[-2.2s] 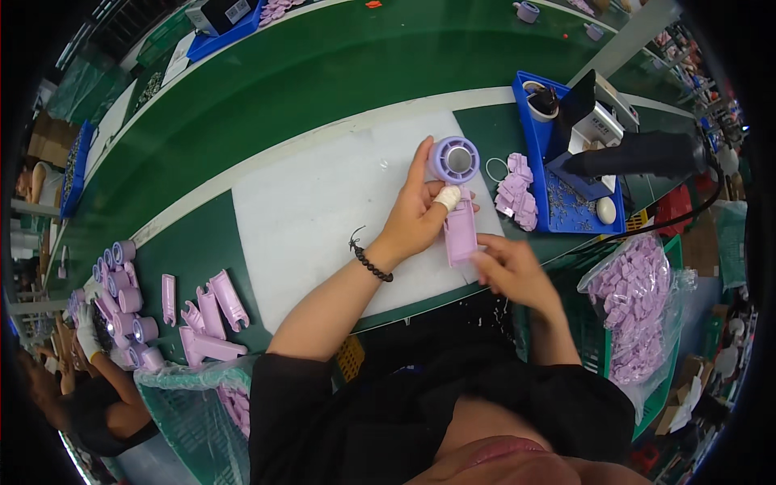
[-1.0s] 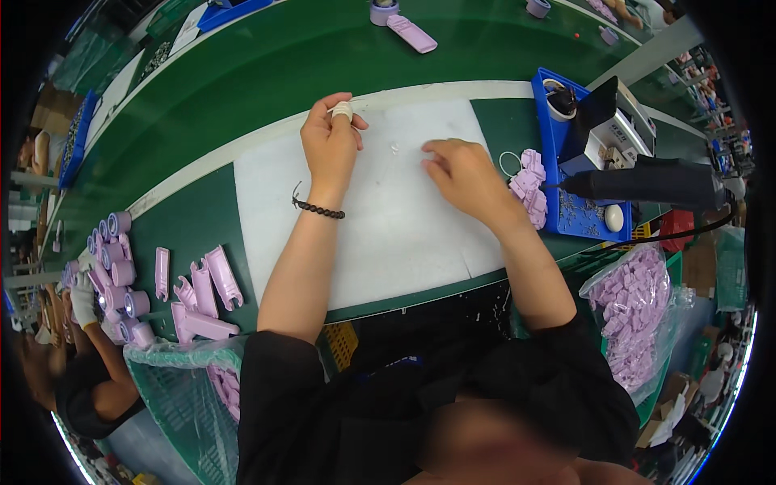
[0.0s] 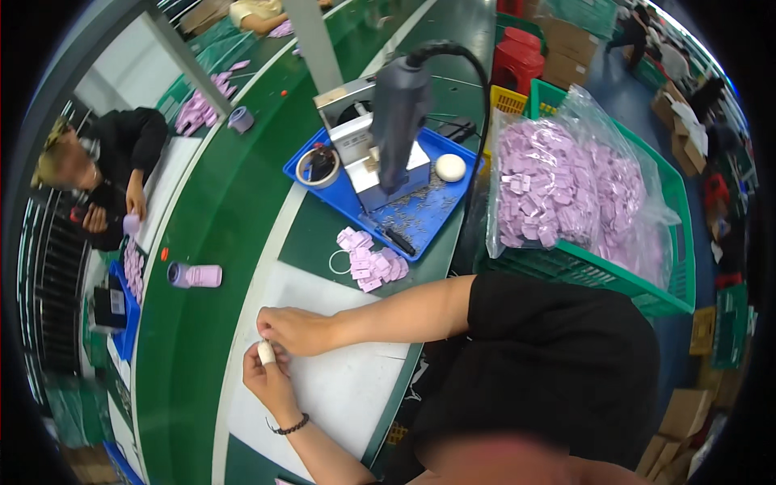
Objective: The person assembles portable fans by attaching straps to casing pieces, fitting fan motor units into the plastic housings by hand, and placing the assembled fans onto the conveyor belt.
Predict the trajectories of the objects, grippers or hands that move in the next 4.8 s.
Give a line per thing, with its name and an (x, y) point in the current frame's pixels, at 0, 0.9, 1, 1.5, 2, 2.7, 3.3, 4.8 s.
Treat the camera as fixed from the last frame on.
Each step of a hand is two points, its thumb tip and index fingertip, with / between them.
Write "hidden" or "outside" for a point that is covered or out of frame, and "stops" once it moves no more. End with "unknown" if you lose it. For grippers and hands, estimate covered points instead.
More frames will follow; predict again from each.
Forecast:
thin white rubber band: hidden (269, 339) (270, 339) (270, 339) (269, 348) (269, 359) (271, 373) (268, 369)
left hand: (270, 349)/(267, 340) (279, 346)/(275, 338) (276, 346)/(272, 339) (282, 345)/(279, 340) (281, 344)/(278, 338) (259, 350)/(253, 343) (249, 347)/(252, 342) (250, 348)/(271, 360)
right hand: (269, 331)/(269, 330) (278, 327)/(277, 326) (281, 328)/(281, 328) (281, 325)/(280, 325) (280, 329)/(280, 328) (295, 352)/(295, 352) (300, 375)/(299, 377) (306, 375)/(307, 375)

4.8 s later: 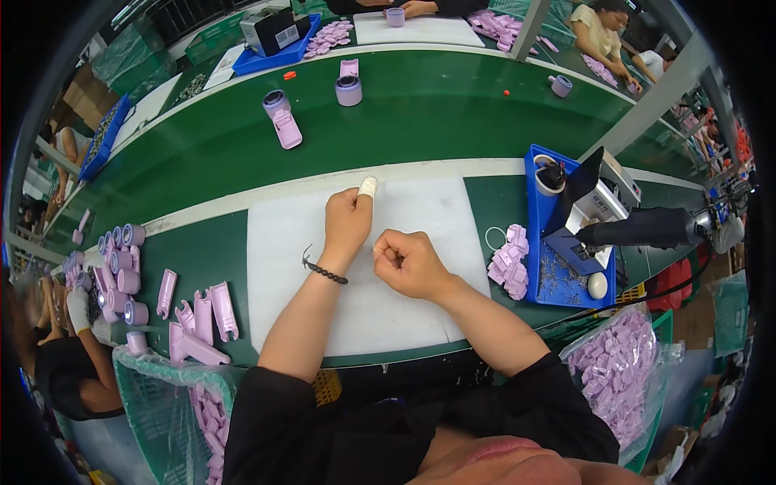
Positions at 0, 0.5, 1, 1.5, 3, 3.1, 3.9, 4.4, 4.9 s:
thin white rubber band: (372, 221) (374, 213) (387, 200) (397, 192) (368, 156) (367, 155) (372, 158) (365, 170) hidden
left hand: (364, 190)/(363, 216) (365, 186)/(364, 210) (386, 172)/(383, 192) (391, 159)/(385, 177) (356, 129)/(359, 146) (355, 130)/(358, 145) (368, 133)/(367, 153) (363, 140)/(367, 147) (350, 138)/(360, 139)
right hand: (378, 259)/(381, 261) (379, 237)/(381, 241) (391, 218)/(389, 220) (401, 215)/(398, 217) (368, 179)/(366, 184) (368, 178)/(366, 184) (370, 186)/(368, 192) (360, 189)/(356, 194) (351, 183)/(347, 186)

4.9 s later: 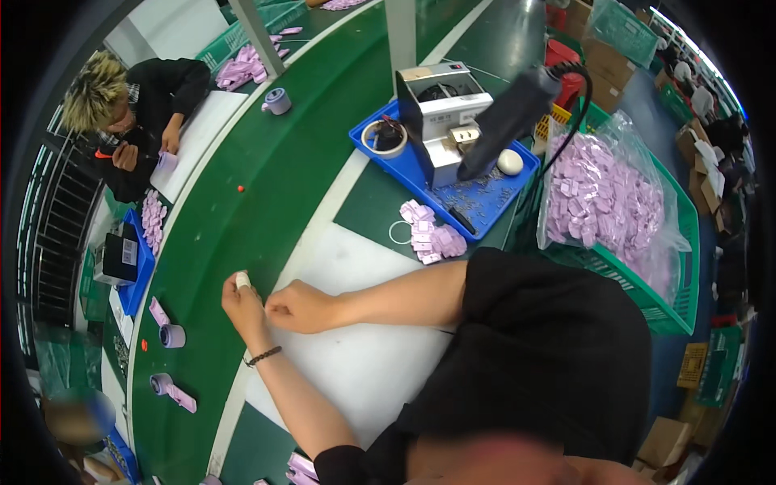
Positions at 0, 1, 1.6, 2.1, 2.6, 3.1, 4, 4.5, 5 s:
purple round fan motor head: (278, 102) (278, 102) (264, 110) (245, 134) (383, 307) (368, 324) (372, 321) (358, 278) (315, 240)
pink handle casing: (303, 466) (303, 466) (303, 466) (303, 466) (303, 466) (303, 466) (296, 453) (272, 449) (316, 310)
left hand: (243, 284)/(249, 277) (217, 303)/(219, 292) (221, 296)/(224, 288) (262, 272)/(270, 268) (320, 282)/(325, 280) (310, 305)/(298, 278) (311, 457)/(290, 466) (280, 448)/(261, 450) (310, 318)/(298, 303)
right hand: (277, 317)/(278, 321) (229, 298)/(240, 297) (254, 118)/(250, 94) (241, 154)/(240, 133) (387, 337)/(353, 334) (379, 343)/(341, 330) (379, 336)/(350, 319) (364, 314)/(338, 276) (310, 272)/(305, 231)

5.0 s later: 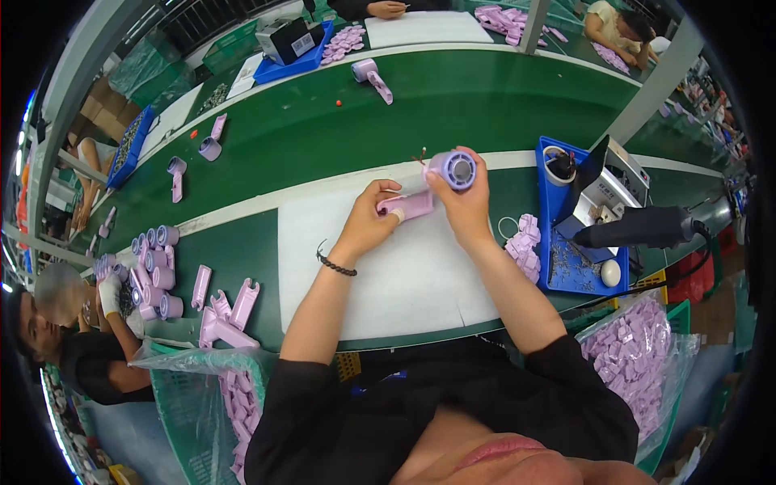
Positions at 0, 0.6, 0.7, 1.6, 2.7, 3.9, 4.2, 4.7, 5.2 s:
purple round fan motor head: (452, 170) (446, 170) (452, 168) (440, 179) (515, 245) (504, 209) (457, 185) (410, 177) (405, 182)
pink handle casing: (407, 206) (409, 207) (418, 210) (414, 233) (426, 239) (441, 260) (418, 240) (395, 226) (396, 229)
left hand: (394, 207)/(399, 190) (400, 211)/(407, 191) (412, 225)/(422, 211) (400, 213)/(408, 186) (398, 226)/(400, 210) (423, 237)/(433, 224) (403, 217)/(412, 204) (384, 209)/(391, 196) (388, 213)/(396, 200)
right hand: (433, 180)/(458, 155) (433, 187)/(461, 155) (436, 186)/(465, 150) (427, 208)/(436, 166) (430, 228)/(429, 206) (444, 222)/(460, 180) (454, 216)/(463, 191) (472, 220)/(472, 202) (471, 221)/(468, 207)

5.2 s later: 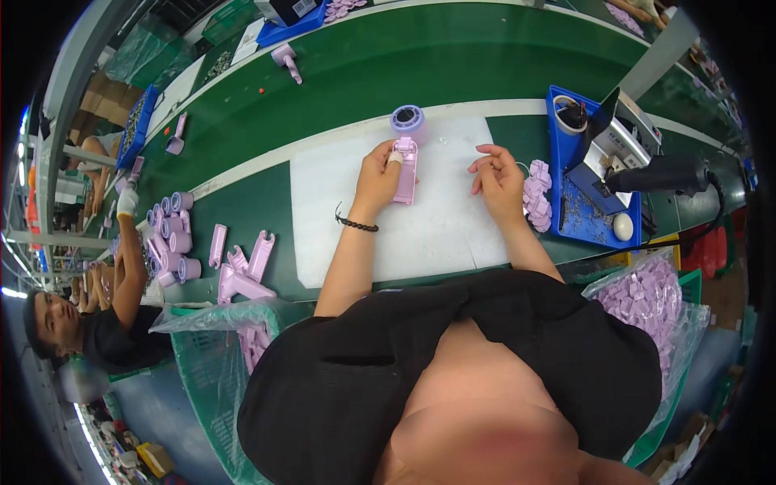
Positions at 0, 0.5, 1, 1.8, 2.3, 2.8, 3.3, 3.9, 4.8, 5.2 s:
purple round fan motor head: (409, 124) (411, 125) (412, 125) hidden hidden hidden hidden hidden (361, 128) (366, 125)
pink handle casing: (405, 173) (406, 175) (407, 175) (406, 184) (408, 174) (407, 173) (389, 167) (371, 186) (372, 175) (377, 173)
left hand: (398, 158)/(405, 146) (398, 160)/(405, 148) (400, 159)/(406, 146) (398, 158)/(402, 148) (402, 160)/(412, 152) (397, 160)/(406, 148) (375, 157)/(382, 143) (346, 151)/(353, 139) (358, 168)/(362, 152) (360, 169)/(366, 150)
right hand: (481, 165)/(478, 151) (476, 169)/(469, 160) (477, 171)/(471, 157) (341, 125)/(276, 91) (362, 117)/(298, 122) (359, 108)/(304, 118) (358, 105)/(305, 115) (330, 158)/(275, 170) (381, 325)/(356, 342) (399, 308)/(372, 330)

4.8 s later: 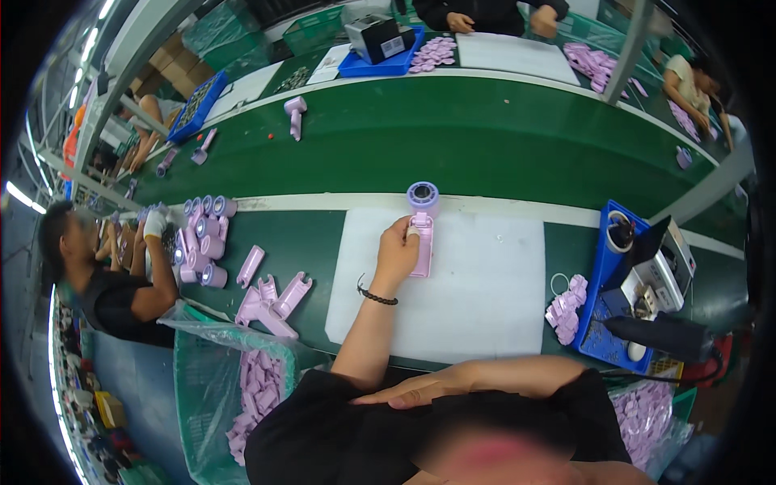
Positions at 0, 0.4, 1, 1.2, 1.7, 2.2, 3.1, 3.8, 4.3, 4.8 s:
purple round fan motor head: (423, 198) (428, 197) (432, 199) (420, 200) (444, 212) (472, 231) (476, 234) (491, 230) stops
pink handle casing: (421, 247) (427, 248) (429, 248) (413, 248) (426, 261) (450, 279) (453, 283) (474, 278) (478, 278) (467, 286)
small pink hinge cover: hidden hidden hidden hidden hidden hidden (562, 294) (498, 313) (486, 254) (470, 259)
left hand: (410, 238)/(417, 222) (412, 240)/(422, 222) (416, 242)/(425, 221) (399, 242)/(409, 221) (424, 242)/(434, 230) (449, 262)/(461, 251) (446, 266)/(459, 254) (467, 265)/(477, 252) (471, 271)/(479, 255) (460, 282)/(469, 237)
right hand: (400, 403)/(367, 406) (420, 392)/(385, 400) (410, 389)/(379, 394) (399, 392)/(371, 386) (376, 378)/(351, 382) (419, 389)/(392, 384) (566, 301)/(568, 287) (501, 315)/(501, 299) (503, 262)/(489, 242) (486, 260)/(479, 246)

